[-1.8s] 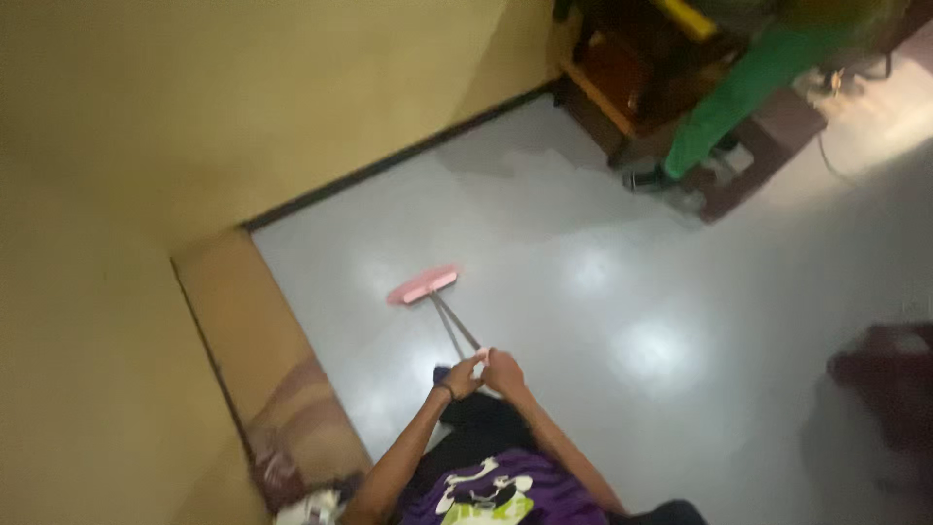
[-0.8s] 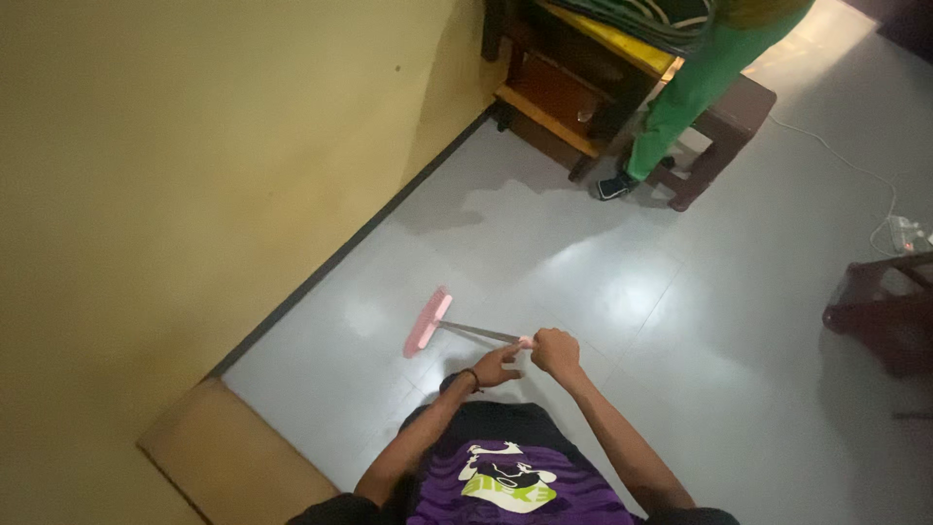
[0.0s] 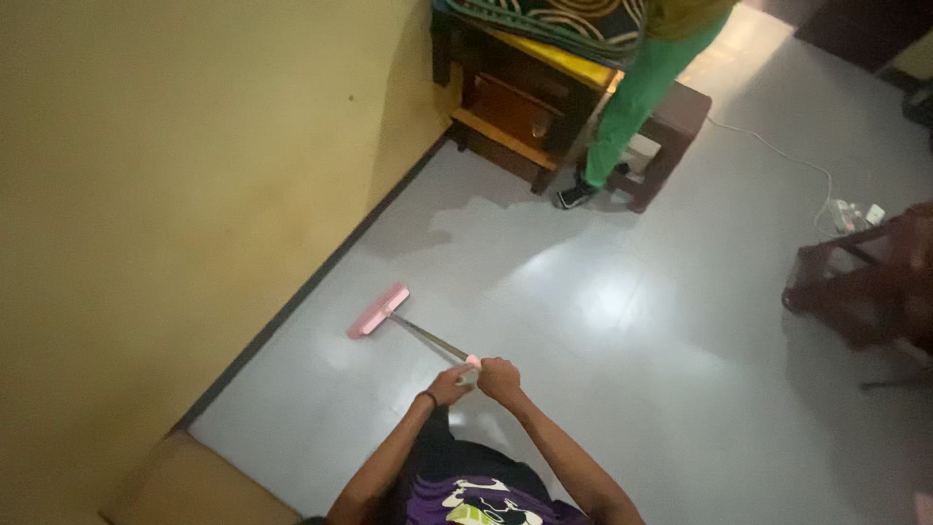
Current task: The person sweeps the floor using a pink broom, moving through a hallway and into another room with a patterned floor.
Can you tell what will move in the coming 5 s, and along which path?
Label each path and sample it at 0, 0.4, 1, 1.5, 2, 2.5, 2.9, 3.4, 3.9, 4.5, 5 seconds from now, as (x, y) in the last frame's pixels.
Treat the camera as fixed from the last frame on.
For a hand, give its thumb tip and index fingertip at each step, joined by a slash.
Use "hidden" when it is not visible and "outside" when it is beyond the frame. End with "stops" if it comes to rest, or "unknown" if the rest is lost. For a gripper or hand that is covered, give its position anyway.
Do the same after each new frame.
pink broom with gray handle: (420, 332) (500, 389) (491, 388) (456, 383) (403, 329) (380, 332) (448, 395) (466, 418) (401, 372) (466, 415) (455, 398)
left hand: (477, 386)/(476, 361) (481, 418)/(479, 396) (476, 434)/(474, 413) (420, 411)/(421, 392) (367, 391)/(370, 374) (380, 403)/(379, 379) (429, 425)/(428, 401) (458, 450)/(460, 426) (418, 447)/(415, 423) (443, 451)/(441, 426) (462, 464)/(461, 432)
right hand: (480, 373)/(485, 372) (554, 437)/(562, 447) (521, 441)/(533, 439) (491, 439)/(509, 433) (431, 401)/(446, 387) (432, 385)/(432, 378) (516, 441)/(521, 437) (515, 462)/(527, 464) (447, 409)/(456, 407) (511, 435)/(521, 428) (495, 417)/(503, 418)

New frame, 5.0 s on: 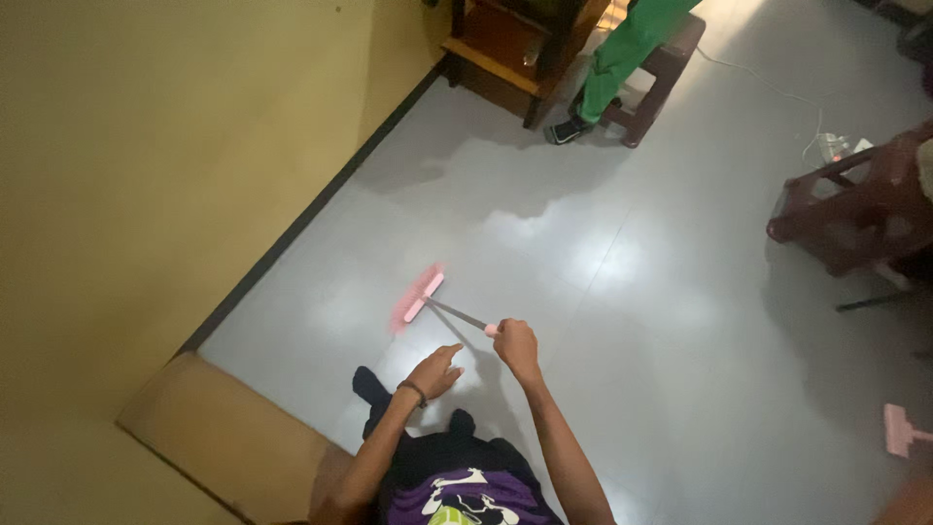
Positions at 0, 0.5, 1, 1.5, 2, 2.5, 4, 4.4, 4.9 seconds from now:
pink broom with gray handle: (453, 314) (422, 300) (378, 273) (375, 294) (352, 267) (358, 285) (403, 239) (421, 269) (386, 275)
left hand: (462, 370)/(460, 344) (434, 358)/(427, 337) (358, 338)/(355, 318) (342, 333)/(345, 313) (362, 314)/(355, 300) (378, 320)/(376, 338) (346, 251)/(351, 249) (350, 270)/(357, 270) (314, 276)/(323, 273)
right hand: (493, 329)/(500, 331) (459, 343)/(469, 344) (407, 305)/(420, 313) (403, 321)/(420, 333) (374, 303)/(386, 304) (361, 334)/(358, 339) (358, 231)/(339, 228) (375, 264)/(366, 252) (337, 273)/(338, 259)

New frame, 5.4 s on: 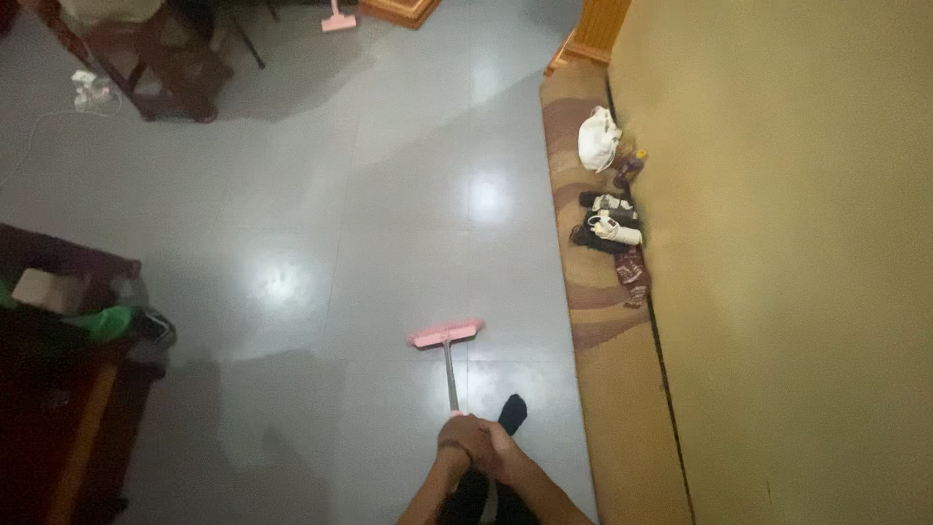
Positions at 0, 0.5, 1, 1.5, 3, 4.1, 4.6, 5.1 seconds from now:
pink broom with gray handle: (450, 373) (471, 368) (487, 390) (458, 320) (440, 338) (402, 339) (421, 330) (444, 379)
left hand: (485, 442)/(473, 440) (504, 468)/(500, 450) (487, 446)/(479, 421) (471, 438)/(466, 417) (435, 430)/(430, 412) (397, 416)/(391, 399) (426, 414)/(413, 398) (486, 411)/(469, 396)
right hand: (475, 409)/(453, 415) (491, 421)/(490, 415) (521, 450)/(523, 445) (495, 364)/(498, 359) (478, 379)/(487, 378) (447, 367)/(458, 369) (465, 356)/(474, 349) (481, 397)/(484, 395)

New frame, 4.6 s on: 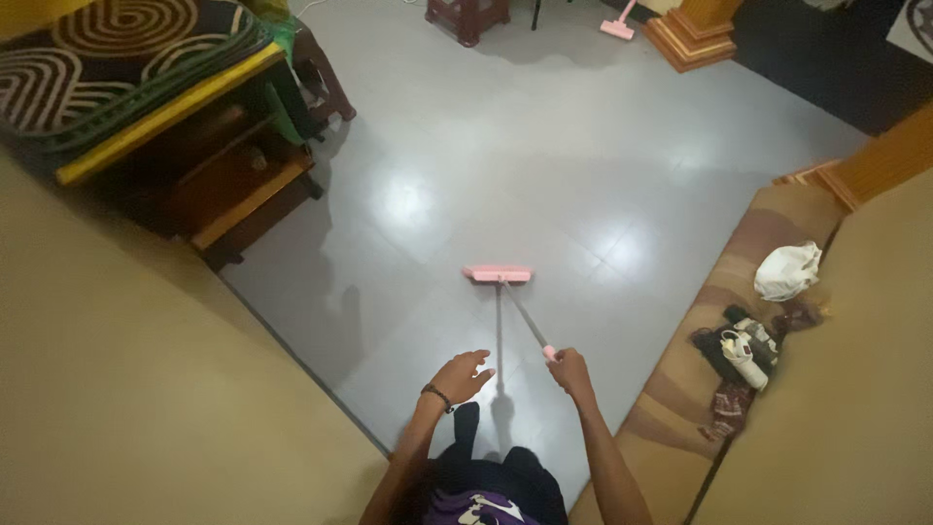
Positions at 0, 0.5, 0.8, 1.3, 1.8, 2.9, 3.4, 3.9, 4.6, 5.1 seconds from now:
pink broom with gray handle: (522, 309) (518, 360) (516, 362) (492, 365) (500, 357) (468, 303) (423, 297) (459, 280) (436, 246) (414, 219)
left hand: (492, 373)/(487, 354) (536, 411)/(527, 388) (537, 398)/(537, 403) (475, 406)/(474, 405) (507, 411)/(503, 402) (481, 375)/(474, 358) (439, 338)/(428, 338) (479, 335)/(477, 335) (400, 295)/(399, 294) (391, 273)/(392, 271)
right hand: (544, 356)/(554, 357) (540, 396)/(539, 398) (548, 395)/(535, 415) (577, 414)/(572, 416) (576, 404)/(574, 402) (480, 331)/(470, 349) (420, 320)/(406, 327) (476, 326)/(486, 341) (443, 296)/(447, 293) (407, 268)/(412, 263)

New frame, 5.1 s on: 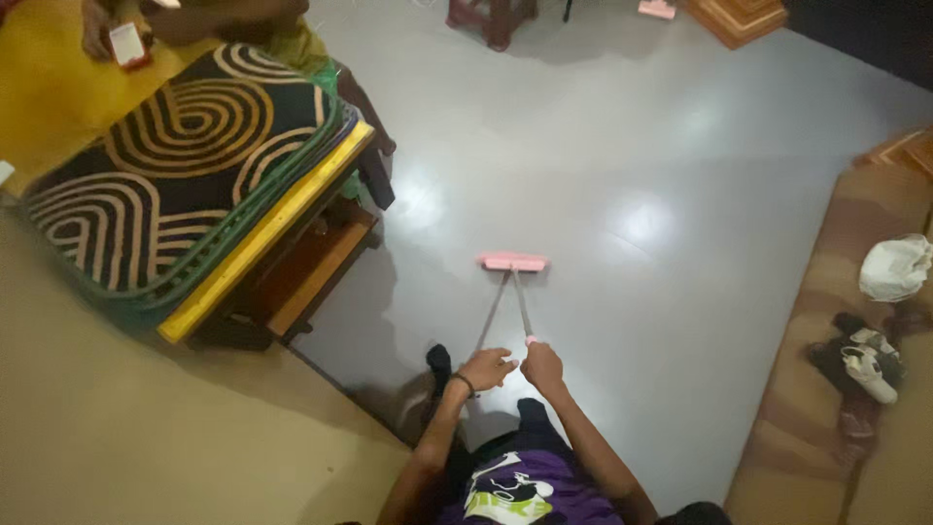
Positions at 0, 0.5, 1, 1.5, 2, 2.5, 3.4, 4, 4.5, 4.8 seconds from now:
pink broom with gray handle: (520, 299) (508, 308) (508, 324) (501, 318) (508, 303) (489, 299) (475, 304) (468, 307) (475, 299) (504, 326)
left hand: (518, 371)/(510, 362) (499, 359)/(505, 332) (499, 385)/(509, 365) (466, 375)/(482, 360) (492, 375)/(504, 353) (476, 366)/(490, 346) (496, 355)/(496, 335) (483, 338)/(471, 334) (477, 335)/(475, 328) (519, 368)/(518, 365)
right hand: (526, 357)/(529, 348) (504, 360)/(512, 351) (496, 362)/(500, 362) (463, 351)/(477, 354) (495, 349)/(501, 349) (482, 358)/(489, 348) (475, 348)/(486, 334) (473, 336)/(470, 331) (475, 347)/(472, 333) (578, 404)/(578, 386)

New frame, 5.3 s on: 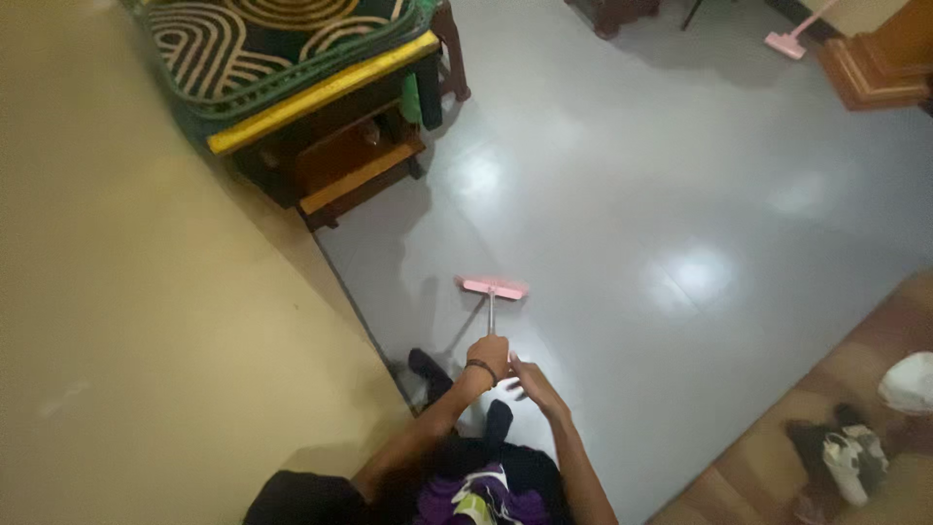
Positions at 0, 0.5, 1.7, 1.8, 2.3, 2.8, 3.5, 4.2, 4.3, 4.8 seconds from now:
pink broom with gray handle: (491, 314) (485, 282) (536, 326) (544, 331) (533, 343) (511, 272) (499, 247) (561, 364) (563, 371) (553, 377)
left hand: (504, 359)/(499, 355) (486, 329)/(485, 324) (562, 434)/(550, 424) (575, 445)/(561, 435) (504, 381)/(491, 372) (457, 339)/(452, 329) (473, 320)/(468, 306) (516, 375)/(512, 361) (531, 380)/(525, 367) (529, 382)/(526, 370)
right hand: (514, 354)/(501, 368) (491, 315)/(478, 323) (547, 372)/(544, 392) (567, 382)/(576, 413) (551, 390)/(557, 392) (530, 307)/(536, 308) (514, 289)/(517, 290) (612, 402)/(628, 395) (605, 406)/(624, 408) (579, 400)/(594, 408)

